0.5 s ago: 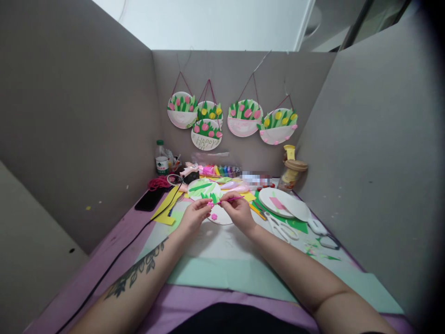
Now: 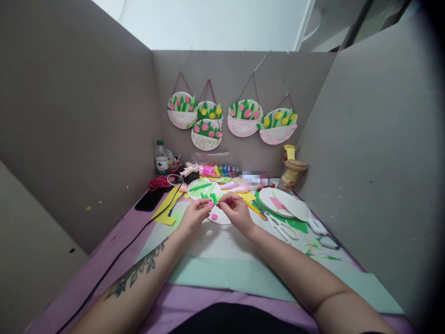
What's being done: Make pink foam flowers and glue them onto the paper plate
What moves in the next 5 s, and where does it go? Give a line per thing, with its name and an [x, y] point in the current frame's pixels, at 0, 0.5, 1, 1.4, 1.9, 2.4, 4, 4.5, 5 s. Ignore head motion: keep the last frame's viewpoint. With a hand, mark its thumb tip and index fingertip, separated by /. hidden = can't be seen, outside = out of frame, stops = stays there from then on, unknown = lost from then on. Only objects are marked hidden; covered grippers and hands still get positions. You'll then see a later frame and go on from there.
pink foam flower: [210, 203] [210, 203] [208, 203] [204, 201] [198, 198] [208, 206] [249, 172] [245, 174] [231, 186]
magenta plastic sculpting tool: [222, 201] [222, 201] [228, 198] [222, 200] [209, 233] stops
pale pink hot glue gun: [190, 169] [190, 169] [190, 169] [190, 169] [190, 169] [190, 169] [193, 167] [194, 163] [209, 178]
left hand: [215, 206]/[211, 203] [214, 206]/[211, 202] [206, 202]/[206, 202] [204, 202]/[204, 198] [199, 198]/[197, 193] [212, 206]/[206, 199] [194, 174]/[190, 174] [190, 169]/[188, 167] [203, 195]/[201, 185]
right hand: [220, 202]/[221, 204] [220, 203]/[220, 204] [223, 198]/[225, 199] [216, 207]/[216, 204] [207, 222]/[203, 222] [214, 207]/[211, 207] [251, 173]/[250, 171] [245, 176]/[243, 173] [232, 187]/[230, 187]

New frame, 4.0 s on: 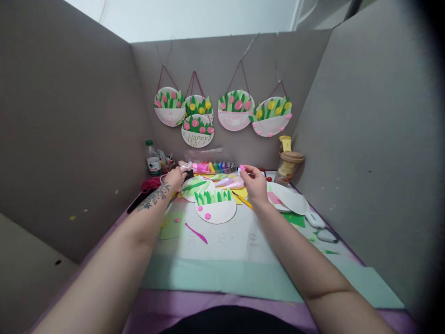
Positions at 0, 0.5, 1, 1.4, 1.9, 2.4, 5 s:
pink foam flower: [241, 169] [236, 171] [222, 185] [224, 187] [223, 189] [223, 189] [217, 208]
pale pink hot glue gun: [183, 167] [183, 162] [192, 180] [215, 217] [214, 218] [214, 218] [181, 169]
left hand: [186, 173]/[182, 174] [181, 169]/[180, 166] [191, 197]/[189, 186] [199, 226]/[206, 209] [199, 226]/[206, 211] [199, 226]/[206, 210] [187, 189]/[186, 184]
right hand: [242, 170]/[242, 167] [236, 173]/[235, 170] [222, 187]/[221, 186] [222, 188]/[219, 187] [222, 190]/[219, 190] [222, 190]/[219, 190] [218, 212]/[216, 210]

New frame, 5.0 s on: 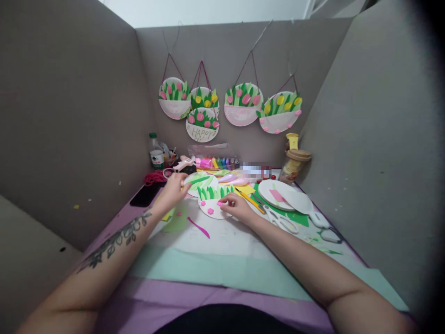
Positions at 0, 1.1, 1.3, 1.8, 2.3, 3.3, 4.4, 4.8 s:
pink foam flower: [220, 203] [224, 212] stops
left hand: [190, 183]/[189, 178] [194, 205]/[198, 205] stops
right hand: [221, 207]/[219, 205] [225, 213]/[222, 209] [224, 214]/[222, 210] [225, 214]/[221, 209] [228, 205]/[225, 206] [228, 217]/[223, 217] stops

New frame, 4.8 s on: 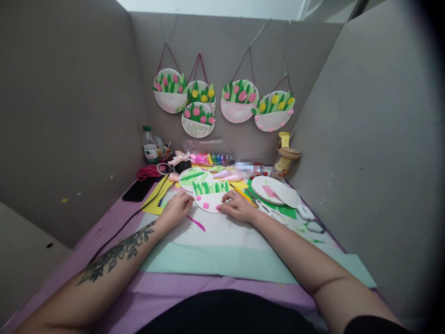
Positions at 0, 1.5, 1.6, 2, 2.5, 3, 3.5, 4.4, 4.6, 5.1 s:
pink foam flower: [218, 208] [217, 208] [216, 207] [215, 204] [212, 199] [210, 199] [209, 199] [208, 209] stops
paper plate basket with green leaves and pink flowers: [211, 197] [212, 196] [212, 195] [212, 192] [211, 181] [210, 179] [209, 179] [213, 190] stops
left hand: [190, 202]/[194, 202] [190, 201]/[193, 198] [190, 201]/[193, 198] [187, 203]/[192, 199] [190, 195]/[186, 191] [190, 191]/[181, 186] [189, 191]/[180, 187] [191, 196]/[184, 191] stops
right hand: [223, 207]/[218, 209] [232, 194]/[234, 189] unknown

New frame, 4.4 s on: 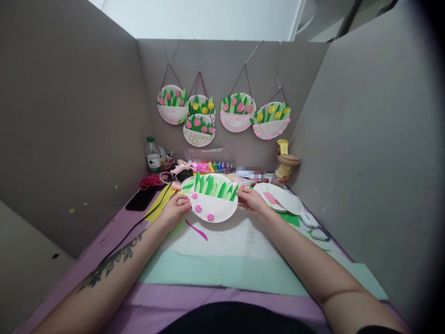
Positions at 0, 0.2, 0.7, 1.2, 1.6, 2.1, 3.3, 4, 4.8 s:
pink foam flower: [211, 217] [210, 216] [209, 217] [210, 214] [212, 210] [213, 210] [208, 224] [213, 228] [216, 234]
paper plate basket with green leaves and pink flowers: [215, 198] [215, 197] [214, 198] [215, 194] [218, 188] [218, 188] [210, 202] [211, 203] [212, 208]
left hand: [193, 204]/[187, 199] [192, 202]/[186, 197] [193, 201]/[185, 198] [188, 197]/[186, 194] [172, 201]/[184, 189] [185, 208]/[185, 208] [190, 191]/[187, 187] [185, 200]/[189, 194] [189, 207]/[189, 204]

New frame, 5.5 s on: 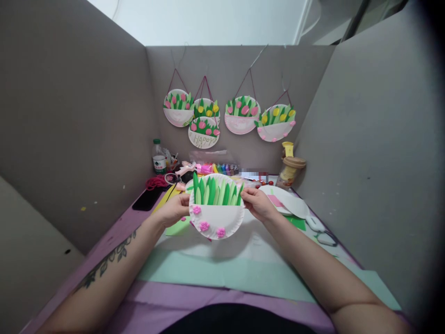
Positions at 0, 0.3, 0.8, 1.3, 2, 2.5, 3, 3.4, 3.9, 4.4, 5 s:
pink foam flower: [221, 232] [225, 213] [233, 204] [231, 220] [231, 213] [231, 213] [231, 213] [231, 213] hidden hidden hidden
magenta plastic sculpting tool: [202, 232] [202, 232] [202, 232] [202, 232] [202, 232] [199, 220] [205, 228] [205, 232] stops
paper plate basket with green leaves and pink flowers: [216, 206] [227, 193] [238, 185] [229, 202] [225, 201] stops
small pink foam lump: [184, 219] [184, 219] [184, 219] [184, 219] hidden hidden [199, 211] [205, 214] stops
left hand: [199, 214]/[200, 208] [195, 201]/[192, 192] [179, 188]/[178, 189] [185, 192]/[186, 194] [182, 219]/[184, 219] [184, 218]/[187, 220] [201, 212]/[200, 213] [206, 214]/[203, 215] [206, 214]/[204, 216] [207, 215]/[200, 214] [206, 213]/[198, 213]
right hand: [239, 193]/[243, 199] [250, 185]/[252, 190] [257, 180]/[260, 184] [245, 192]/[251, 196] [237, 184]/[236, 188] [198, 235]/[195, 236] [204, 224]/[201, 219] [207, 216]/[204, 214] [208, 215]/[205, 218] stops

